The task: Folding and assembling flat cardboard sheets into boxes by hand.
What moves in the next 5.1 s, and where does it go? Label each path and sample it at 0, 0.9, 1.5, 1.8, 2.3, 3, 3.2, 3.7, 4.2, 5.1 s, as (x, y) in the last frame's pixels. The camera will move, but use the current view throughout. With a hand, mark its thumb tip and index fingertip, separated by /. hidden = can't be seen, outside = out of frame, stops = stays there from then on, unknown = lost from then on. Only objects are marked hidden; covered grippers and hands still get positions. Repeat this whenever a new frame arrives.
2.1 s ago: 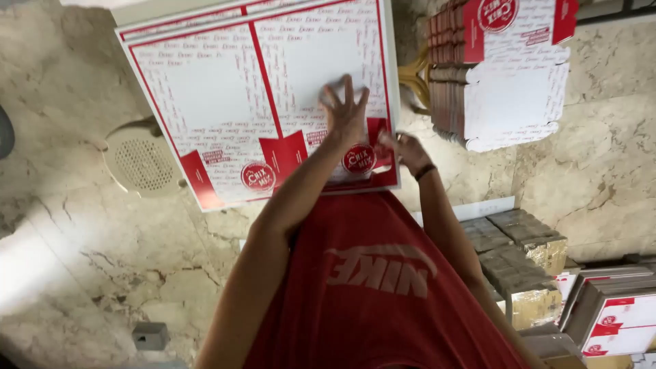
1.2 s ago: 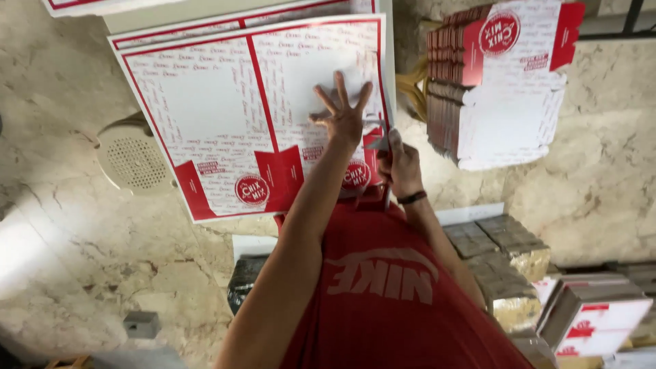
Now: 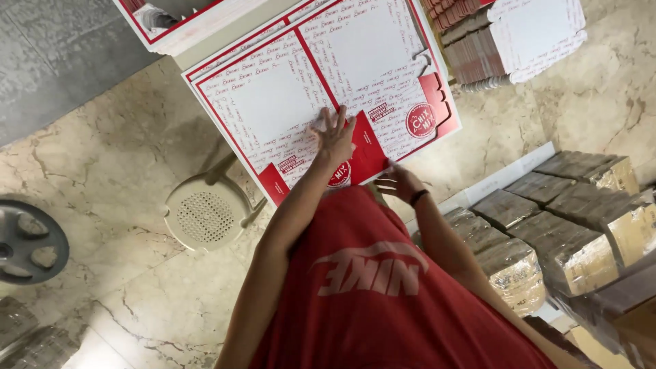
red and white printed die-cut cardboard sheets: (332, 100) (338, 101) (339, 103) (343, 102) (340, 105) (335, 88) (339, 97) (348, 111) stops
left hand: (348, 148)/(352, 119) (366, 118)/(373, 76) (354, 157)/(332, 117) (346, 156)/(332, 115) (352, 154)/(334, 117) (325, 135)/(341, 93) (321, 142)/(335, 100) (333, 183)/(304, 142) (314, 180)/(301, 140) (285, 170)/(311, 135)
right hand: (389, 159)/(380, 168) (391, 154)/(391, 161) (366, 173)/(370, 182) (369, 169)/(382, 183) (368, 176)/(373, 187) (372, 149)/(361, 154) (376, 157)/(371, 158) (320, 201)/(321, 210) (318, 206)/(324, 215) (294, 207)/(298, 229)

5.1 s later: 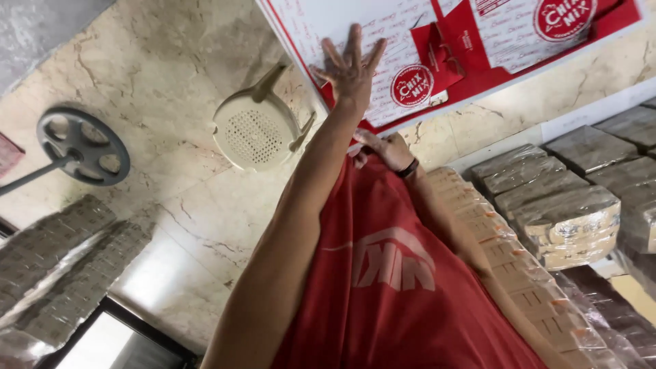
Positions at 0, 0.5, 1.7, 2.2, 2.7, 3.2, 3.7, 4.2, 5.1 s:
red and white printed die-cut cardboard sheets: (437, 6) outside outside outside outside outside outside outside outside
left hand: (341, 87)/(379, 40) (328, 90)/(315, 92) (355, 86)/(350, 89) (322, 62)/(333, 87) (335, 66)/(338, 74) (336, 33)/(341, 52) (339, 66)/(335, 72) (381, 123)/(380, 110) (418, 15)/outside
right hand: (356, 134)/(358, 161) (364, 165)/(368, 168) (314, 64)/(344, 68) (308, 82)/(333, 78) (316, 44)/(334, 58) (336, 66)/(338, 62) (344, 65)/(351, 67) (470, 62)/(483, 58) (456, 25)/(452, 48)

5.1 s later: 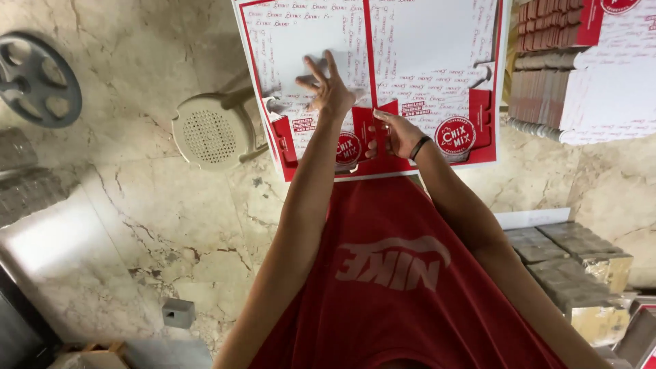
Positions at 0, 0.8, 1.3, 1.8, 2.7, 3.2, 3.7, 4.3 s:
left hand: (356, 96)/(324, 51) (330, 99)/(325, 47) (343, 91)/(347, 84) (376, 91)/(364, 84) (381, 102)/(376, 96) (378, 103)/(377, 100) (378, 104)/(372, 103) (380, 98)/(377, 102)
right hand: (371, 116)/(367, 130) (401, 102)/(391, 113) (372, 113)/(369, 130) (384, 74)/(388, 88) (393, 90)/(397, 98) (387, 96)/(397, 101) (386, 92)/(395, 97) (384, 99)/(395, 101)

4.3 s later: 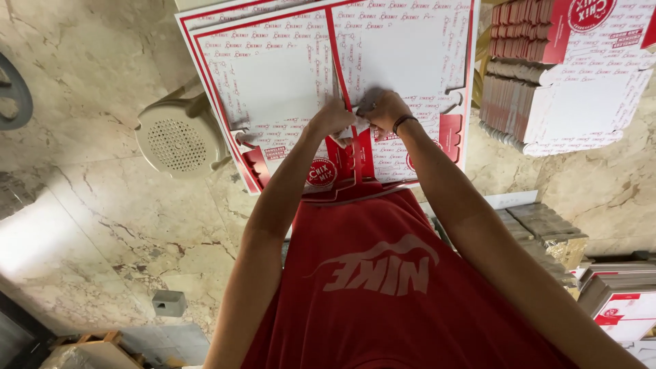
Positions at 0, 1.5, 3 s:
left hand: (353, 123)/(351, 124) (356, 130)/(357, 119) (258, 199)/(244, 185)
right hand: (357, 124)/(368, 125) (361, 122)/(362, 112) (449, 147)/(463, 145)

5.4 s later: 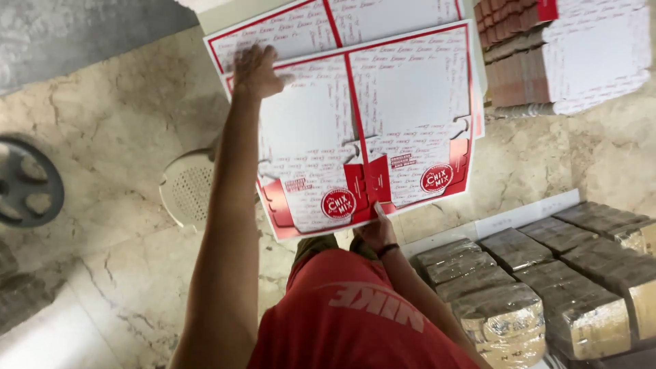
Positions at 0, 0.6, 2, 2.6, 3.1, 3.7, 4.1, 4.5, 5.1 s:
red and white printed die-cut cardboard sheets: (361, 138) (359, 168) (389, 157) (381, 135) (352, 115) (358, 100) (352, 92) (357, 94) (362, 91)
left hand: (293, 75)/(272, 56) (257, 179)/(263, 162) (309, 224)/(316, 213) (277, 210)/(272, 197) (286, 208)/(271, 205) (283, 199)/(271, 197) (297, 186)/(263, 178) (454, 119)/(453, 68) (441, 112)/(461, 56)
right hand: (373, 199)/(367, 198) (417, 215)/(425, 207) (463, 222)/(463, 209) (504, 180)/(504, 173) (462, 121)/(468, 116) (472, 129)/(474, 126) (475, 128)/(473, 119) (485, 125)/(483, 125) (485, 126)/(485, 129)

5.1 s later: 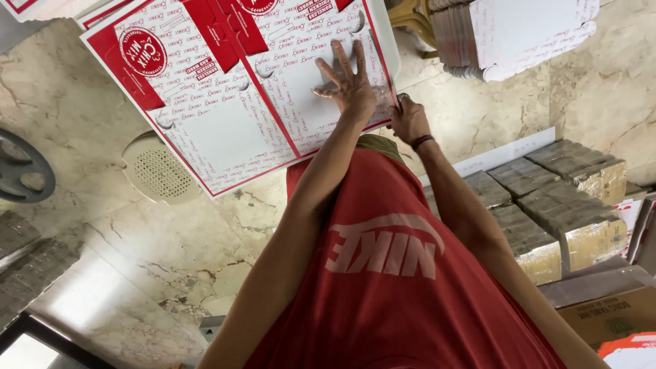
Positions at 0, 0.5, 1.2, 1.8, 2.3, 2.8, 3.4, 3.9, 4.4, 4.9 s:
left hand: (351, 96)/(356, 39) (367, 93)/(355, 43) (349, 100)/(358, 48) (325, 114)/(350, 79) (295, 130)/(325, 102) (294, 124)/(328, 102) (300, 124)/(329, 101) (312, 120)/(337, 97) (294, 105)/(335, 103) (301, 105)/(336, 103)
right hand: (395, 109)/(395, 111) (391, 107)/(393, 107) (384, 104)/(388, 105) (386, 118)/(382, 126) (314, 146)/(315, 156) (299, 155)/(303, 163) (303, 152)/(308, 168) (302, 144)/(302, 156) (303, 137)/(298, 133) (291, 144)/(291, 139)

